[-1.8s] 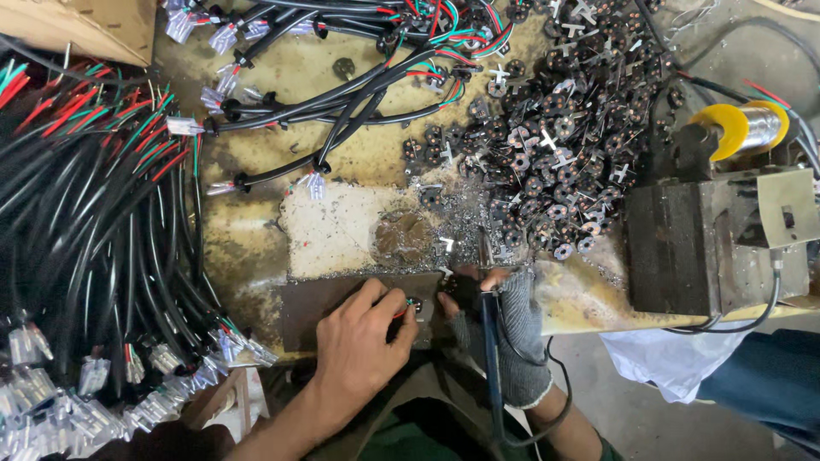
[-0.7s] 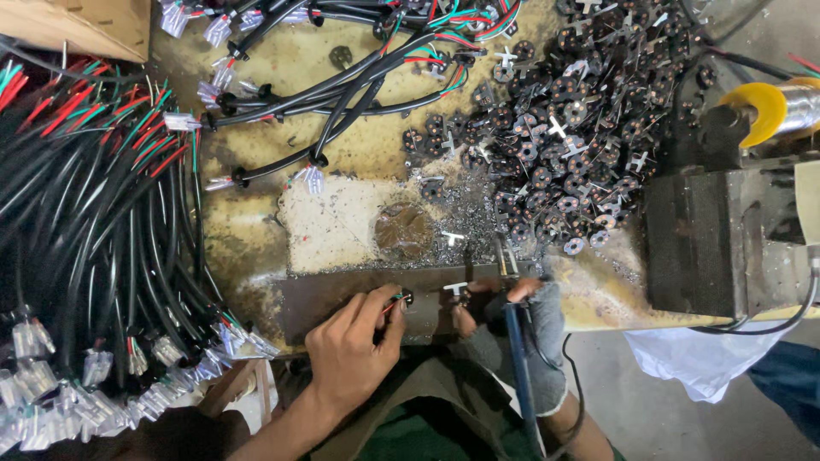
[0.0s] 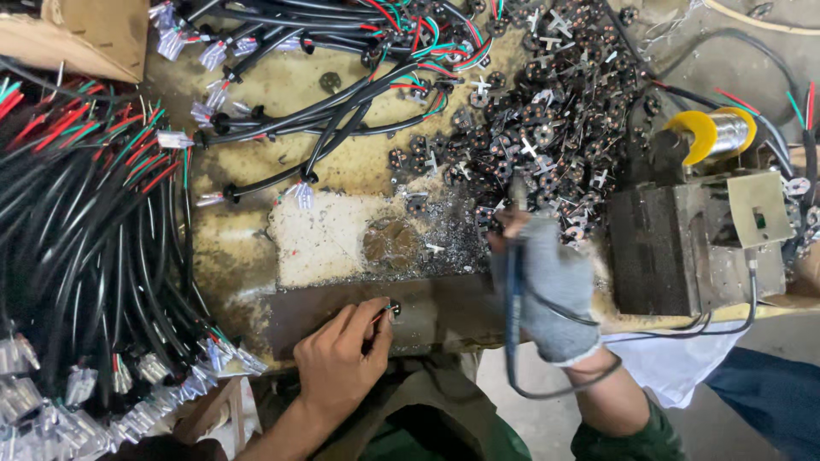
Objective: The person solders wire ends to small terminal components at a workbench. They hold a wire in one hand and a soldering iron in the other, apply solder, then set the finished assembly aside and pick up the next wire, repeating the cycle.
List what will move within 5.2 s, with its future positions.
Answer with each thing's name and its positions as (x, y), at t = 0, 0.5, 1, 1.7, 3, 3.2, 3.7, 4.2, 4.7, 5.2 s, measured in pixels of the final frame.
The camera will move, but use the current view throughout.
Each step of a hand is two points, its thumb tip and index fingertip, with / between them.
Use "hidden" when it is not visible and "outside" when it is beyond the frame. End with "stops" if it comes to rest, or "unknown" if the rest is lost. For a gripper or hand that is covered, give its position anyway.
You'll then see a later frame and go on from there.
blue-handled soldering iron: (515, 275) (520, 258) (495, 329) (497, 335) (464, 336) (463, 341) (470, 351) (478, 332) (475, 339) (466, 339)
black cable with colored wires and clear connector: (381, 315) (367, 325) (221, 172) (288, 137) stops
black cable with colored wires and clear connector: hidden hidden hidden hidden (60, 270) (20, 279) (395, 357) (399, 325) (374, 330) (356, 288)
small round black terminal: (393, 309) (385, 327) hidden hidden hidden hidden hidden hidden hidden hidden
left hand: (386, 318)/(383, 304) (379, 321)/(360, 290) (394, 218)/(378, 111) (167, 290)/(130, 263) (93, 316)/(87, 294) (101, 353)/(83, 346) (410, 363)/(400, 356) (395, 323)/(387, 319) (397, 319)/(384, 314) (372, 281)/(367, 279)
right hand: (501, 241)/(514, 231) (524, 209)/(529, 215) (519, 282)/(495, 297) (485, 304)/(491, 302) (443, 303)/(459, 296) (458, 301)/(467, 301) (431, 337)/(467, 312) (425, 318)/(464, 295) (426, 320)/(462, 307) (450, 311)/(460, 313)

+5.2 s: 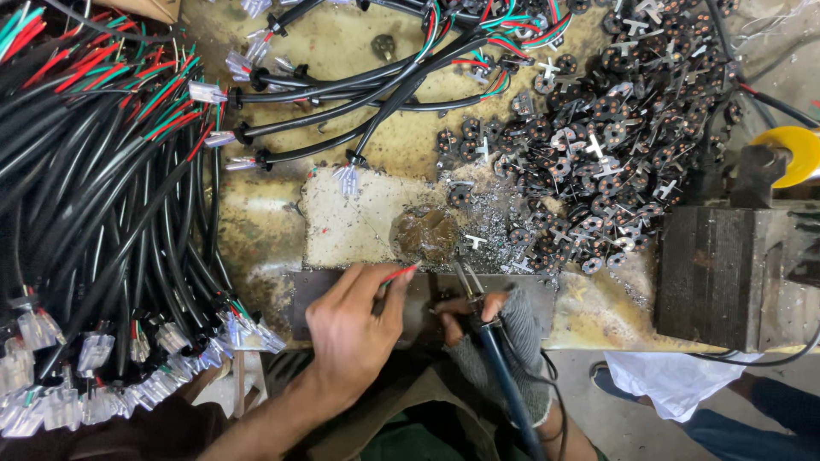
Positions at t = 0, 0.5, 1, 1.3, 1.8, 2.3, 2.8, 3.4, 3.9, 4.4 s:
blue-handled soldering iron: (491, 343) (484, 352) (498, 403) (497, 413) (516, 405) (516, 405) (504, 403) (520, 364) (500, 350) (504, 341)
black cable with colored wires and clear connector: (387, 282) (403, 308) (410, 323) (412, 326) (411, 323) (412, 321) (412, 320) (414, 319) (412, 319) (430, 312)
left hand: (406, 276)/(399, 274) (425, 306)/(417, 302) (433, 327)/(427, 316) (432, 330)/(425, 317) (434, 326)/(424, 318) (434, 325)/(425, 316) (433, 325)/(424, 318) (432, 324)/(419, 317) (433, 330)/(427, 314) (436, 330)/(433, 319)
right hand: (477, 312)/(486, 315) (456, 330)/(476, 317) (470, 365)/(482, 361) (466, 359)/(478, 363) (479, 362)/(493, 356) (483, 361)/(489, 359) (477, 365)/(480, 365) (471, 343)/(486, 330) (450, 323)/(488, 318) (447, 309)/(482, 303)

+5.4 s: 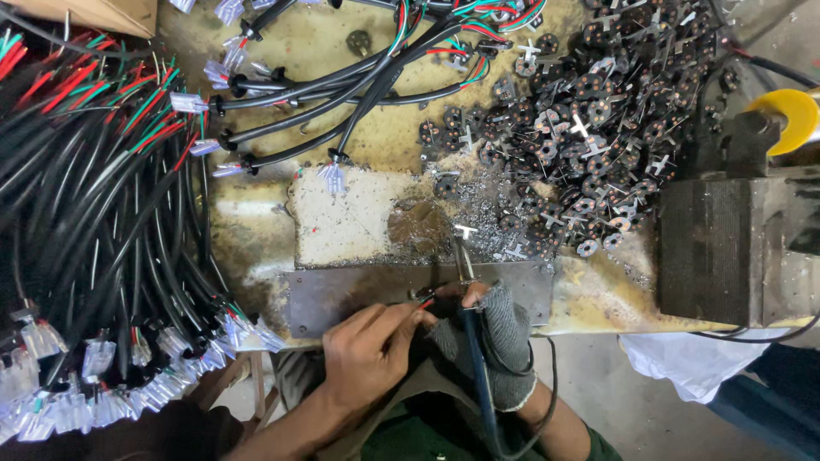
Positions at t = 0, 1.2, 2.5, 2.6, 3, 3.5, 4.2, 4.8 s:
blue-handled soldering iron: (474, 336) (500, 389) (512, 387) (519, 381) (517, 386) (513, 385) (536, 264) (518, 352)
right hand: (462, 307)/(470, 299) (473, 348)/(482, 342) (483, 346)/(488, 337) (484, 347)/(492, 336) (489, 338)/(492, 333) (476, 350)/(485, 340) (504, 231)/(539, 224) (510, 311)/(510, 309)

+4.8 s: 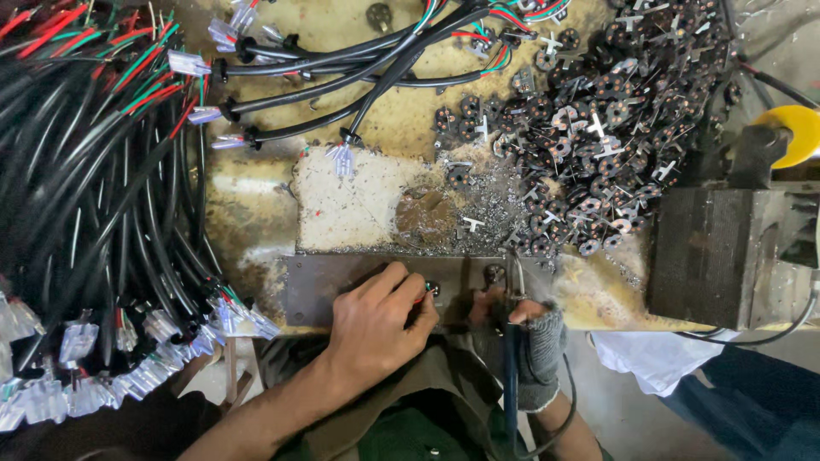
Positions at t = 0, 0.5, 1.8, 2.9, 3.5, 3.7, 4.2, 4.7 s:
blue-handled soldering iron: (512, 346) (527, 311) (515, 330) (546, 269) (535, 325) (495, 319) (495, 320) (539, 323)
black cable with colored wires and clear connector: (418, 302) (419, 301) (401, 298) (402, 298) (389, 206) (381, 157) outside outside
black cable with colored wires and clear connector: hidden hidden hidden hidden hidden hidden (106, 167) (417, 324)
left hand: (429, 297)/(415, 300) (432, 295)/(415, 299) (422, 294)/(391, 266) (419, 294)/(396, 289) (444, 297)/(407, 208) (462, 99)/outside (91, 242)/(84, 265) (415, 349)/(405, 330)
right hand: (508, 306)/(506, 304) (486, 281)/(529, 273) (517, 304)/(508, 281) (531, 253)/(525, 219) (481, 294)/(520, 272) (473, 287)/(490, 278) (456, 298)/(490, 287) (485, 292)/(525, 284)

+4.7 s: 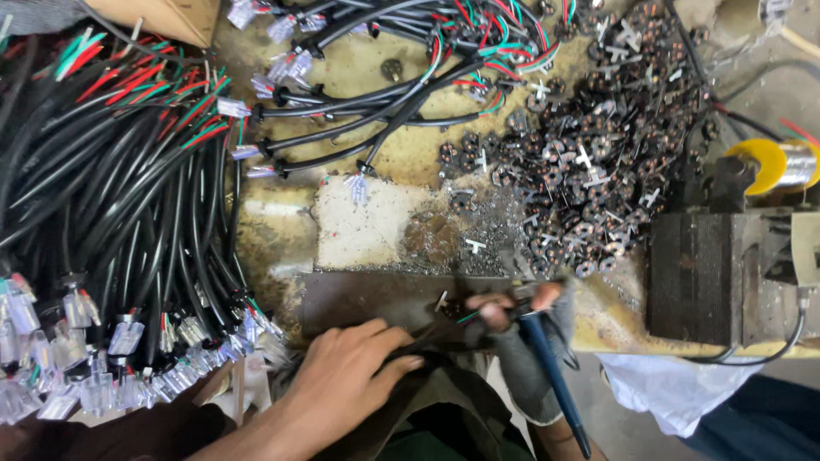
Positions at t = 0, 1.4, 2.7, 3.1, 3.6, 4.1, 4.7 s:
blue-handled soldering iron: (538, 341) (508, 346) (523, 344) (509, 347) (495, 351) (508, 409) (514, 406)
black cable with colored wires and clear connector: (423, 341) (415, 322) (412, 330) (406, 275) (415, 317) (422, 318) (423, 316)
left hand: (421, 364)/(412, 346) (437, 316)/(429, 313) (443, 327)/(435, 314) (411, 274)/(407, 265) (437, 316)/(432, 306) stops
right hand: (486, 311)/(525, 304) (458, 315)/(499, 305) (460, 325)/(502, 307) (459, 315)/(502, 307) (456, 335)/(490, 309) (471, 367)/(479, 363) (480, 355)/(493, 347)

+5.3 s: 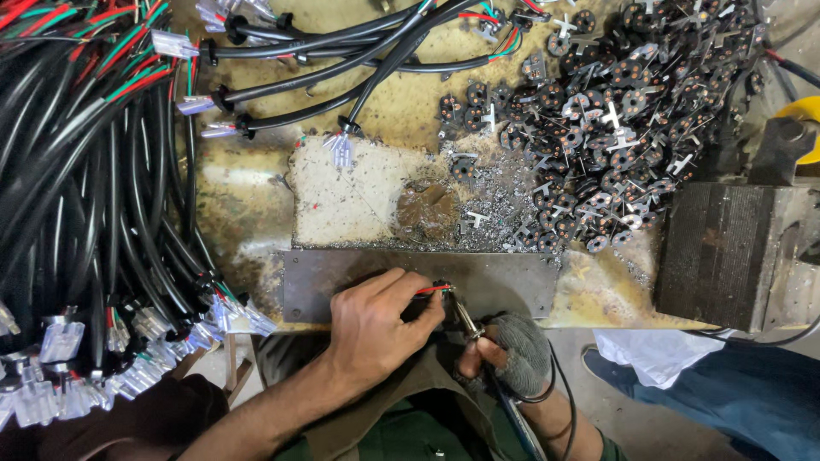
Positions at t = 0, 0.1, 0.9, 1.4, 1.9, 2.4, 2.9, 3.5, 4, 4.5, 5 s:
blue-handled soldering iron: (500, 387) (504, 388) (523, 375) (493, 327) (511, 325) (511, 323) (513, 322) (497, 334) (471, 337) (479, 341) (486, 394)
black cable with colored wires and clear connector: (418, 295) (418, 295) (419, 294) (420, 290) (428, 287) (438, 290) (437, 288) (409, 288) (425, 298) (419, 291) (413, 297)
left hand: (439, 299)/(427, 290) (439, 298)/(427, 289) (438, 299)/(426, 288) (434, 305)/(423, 285) (441, 300)/(435, 275) (438, 293)/(435, 279) (437, 292)/(431, 282) (427, 275)/(409, 284) (429, 302)/(428, 295) (424, 303)/(415, 295) (429, 299)/(410, 298)
right hand: (477, 341)/(483, 350) (477, 342)/(489, 342) (493, 331)/(509, 317) (441, 293)/(477, 285) (455, 289)/(501, 282) (454, 289)/(487, 283) (453, 288)/(501, 275) (435, 313)/(481, 298) (471, 307)/(469, 302) (470, 296)/(464, 298) (461, 340)/(470, 338)

